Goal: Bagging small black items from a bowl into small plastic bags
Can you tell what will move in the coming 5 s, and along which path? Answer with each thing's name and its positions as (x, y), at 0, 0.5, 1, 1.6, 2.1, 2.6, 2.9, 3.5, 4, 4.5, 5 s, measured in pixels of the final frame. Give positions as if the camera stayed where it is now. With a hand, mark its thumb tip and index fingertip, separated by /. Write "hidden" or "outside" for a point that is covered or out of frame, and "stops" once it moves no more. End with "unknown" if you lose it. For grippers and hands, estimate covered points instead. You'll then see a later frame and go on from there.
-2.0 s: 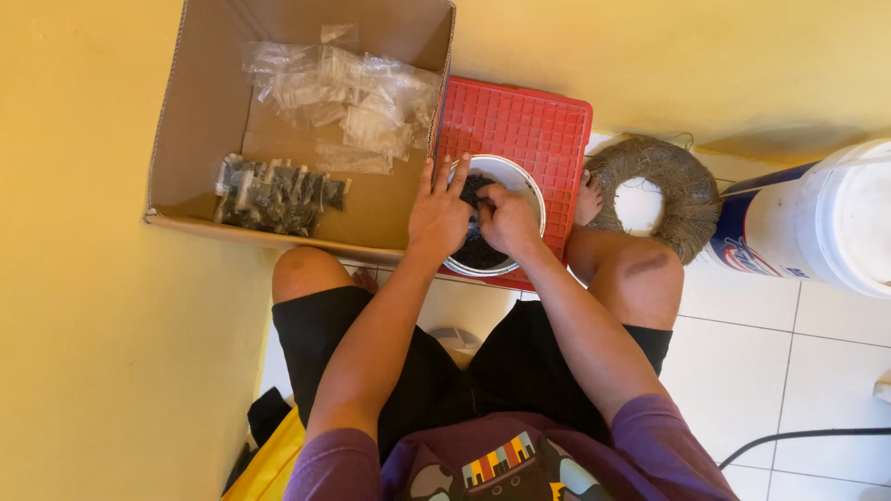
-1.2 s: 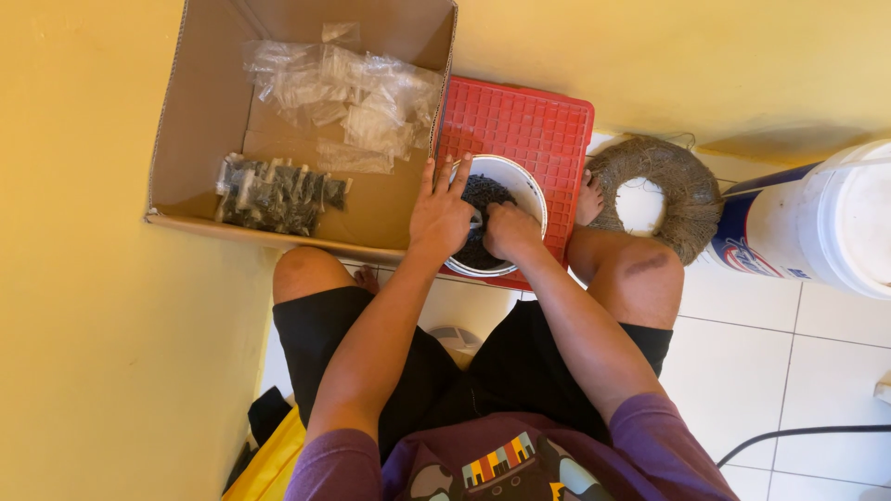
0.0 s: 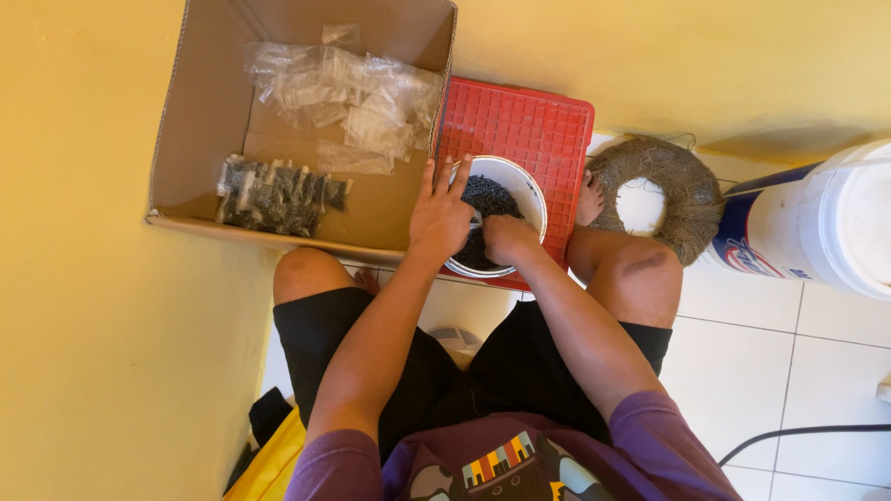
right hand: (494, 243)/(492, 242) (494, 244)/(493, 244) (494, 227)/(489, 218) (486, 217)/(480, 194) (483, 213)/(472, 195) (495, 241)/(496, 238) (496, 244)/(500, 243) (496, 229)/(499, 220) (486, 216)/(483, 197) (479, 221)/(475, 197) (489, 209)/(481, 192)

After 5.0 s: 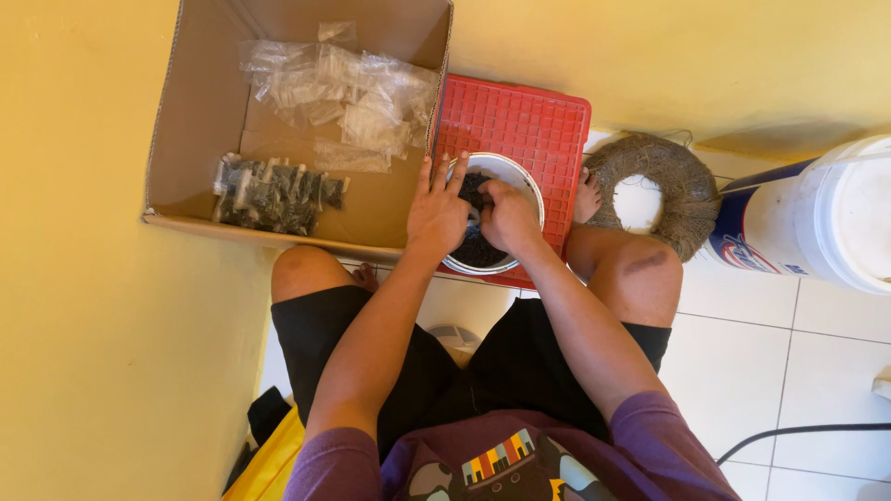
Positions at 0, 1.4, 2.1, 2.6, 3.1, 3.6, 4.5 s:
right hand: (486, 206)/(478, 189) (487, 226)/(491, 221) (488, 220)/(483, 203) (488, 239)/(492, 238) (487, 236)/(490, 233) (486, 199)/(487, 197) (492, 206)/(484, 193)

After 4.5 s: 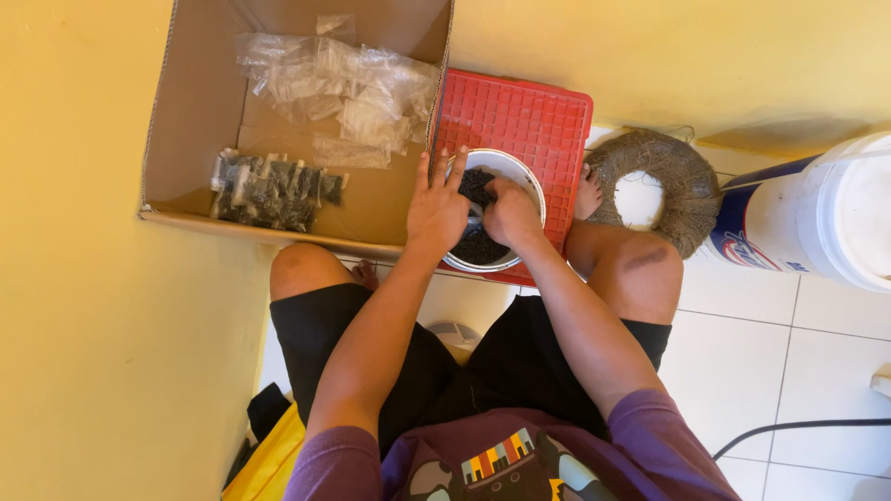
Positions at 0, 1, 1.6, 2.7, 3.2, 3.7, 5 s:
left hand: (468, 205)/(462, 197) (468, 205)/(461, 201) (469, 206)/(461, 201) (467, 204)/(463, 198) (470, 207)/(466, 203) (470, 207)/(473, 200) (474, 234)/(480, 189)
right hand: (492, 203)/(485, 190) (483, 244)/(494, 237) (491, 231)/(496, 229) (477, 212)/(471, 194) (479, 208)/(476, 204) (480, 201)/(486, 204) (474, 210)/(480, 202)

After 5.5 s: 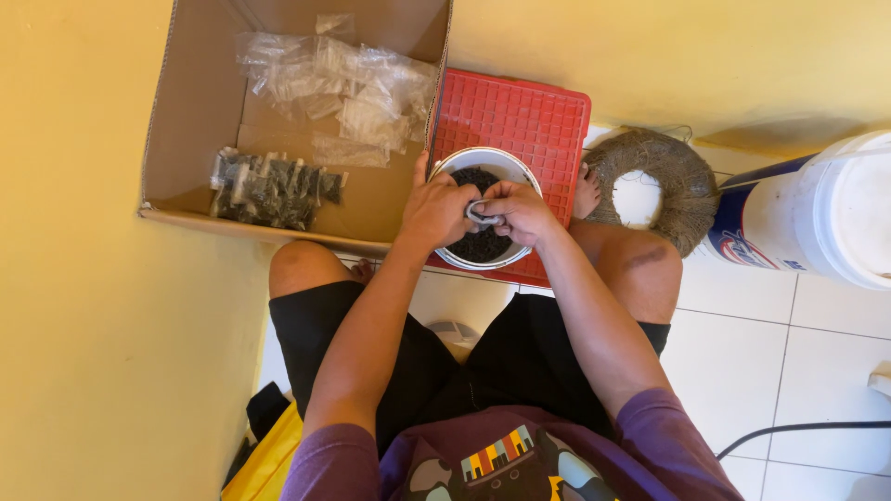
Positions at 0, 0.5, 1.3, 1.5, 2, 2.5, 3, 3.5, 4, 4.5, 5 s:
left hand: (477, 227)/(473, 201) (474, 218)/(472, 201) (481, 207)/(479, 206) (481, 207)/(479, 203) (477, 197)/(476, 191) (479, 235)/(480, 190) (474, 222)/(473, 200) (473, 218)/(471, 202) (470, 208)/(471, 196) (471, 203)/(472, 187) (465, 209)/(475, 174)
right hand: (474, 210)/(485, 199) (483, 206)/(485, 192) (485, 200)/(486, 189) (489, 199)/(492, 182) (476, 226)/(469, 189) (476, 217)/(475, 201) (477, 211)/(477, 205) (480, 208)/(483, 199) (487, 200)/(489, 195) (481, 208)/(478, 197) (471, 221)/(472, 209)

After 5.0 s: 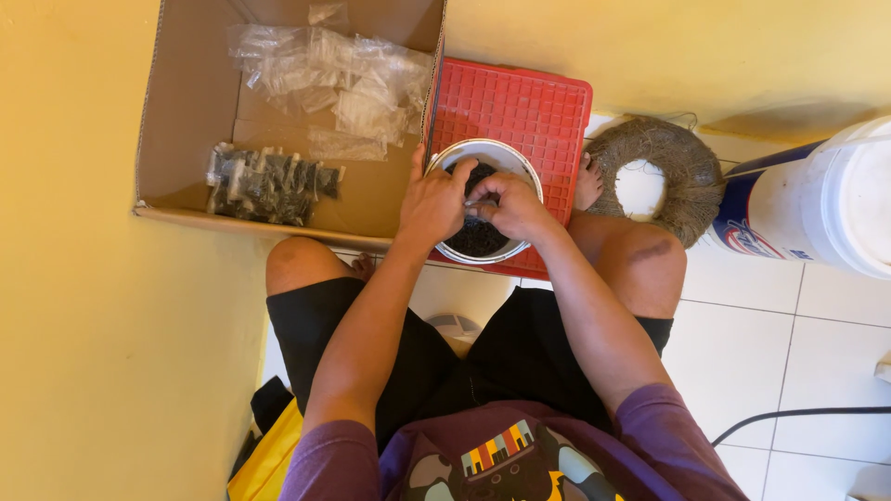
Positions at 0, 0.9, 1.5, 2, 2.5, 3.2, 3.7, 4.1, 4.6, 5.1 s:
left hand: (463, 203)/(473, 166) (473, 208)/(466, 202) (467, 203)/(465, 203) (469, 220)/(470, 196) (476, 204)/(468, 199) (472, 206)/(473, 182) (470, 201)/(463, 194) (476, 202)/(471, 193) (475, 203)/(462, 197) (469, 204)/(464, 196)
right hand: (469, 214)/(470, 202) (478, 205)/(472, 199) (472, 220)/(472, 210) (474, 211)/(475, 202) (485, 201)/(482, 192) (479, 195)/(479, 186) (483, 193)/(486, 189) (493, 194)/(493, 187) (493, 193)/(487, 184) (493, 199)/(487, 192)

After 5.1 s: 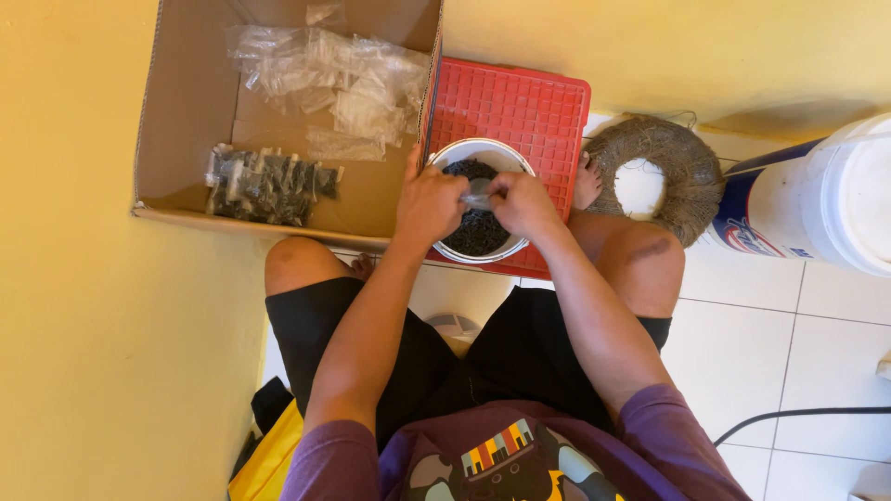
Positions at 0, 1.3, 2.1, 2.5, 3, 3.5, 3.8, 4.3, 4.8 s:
left hand: (468, 205)/(463, 197) (472, 195)/(466, 189) (469, 207)/(465, 196) (468, 193)/(469, 175) (468, 187)/(469, 183) (464, 179)/(460, 172) (466, 181)/(464, 173) (469, 189)/(467, 184) (469, 182)/(467, 175)
right hand: (493, 199)/(486, 193) (497, 202)/(495, 172) (493, 178)/(504, 172) (477, 197)/(479, 178) (482, 189)/(482, 182) (476, 198)/(485, 181) (477, 196)/(482, 179) stops

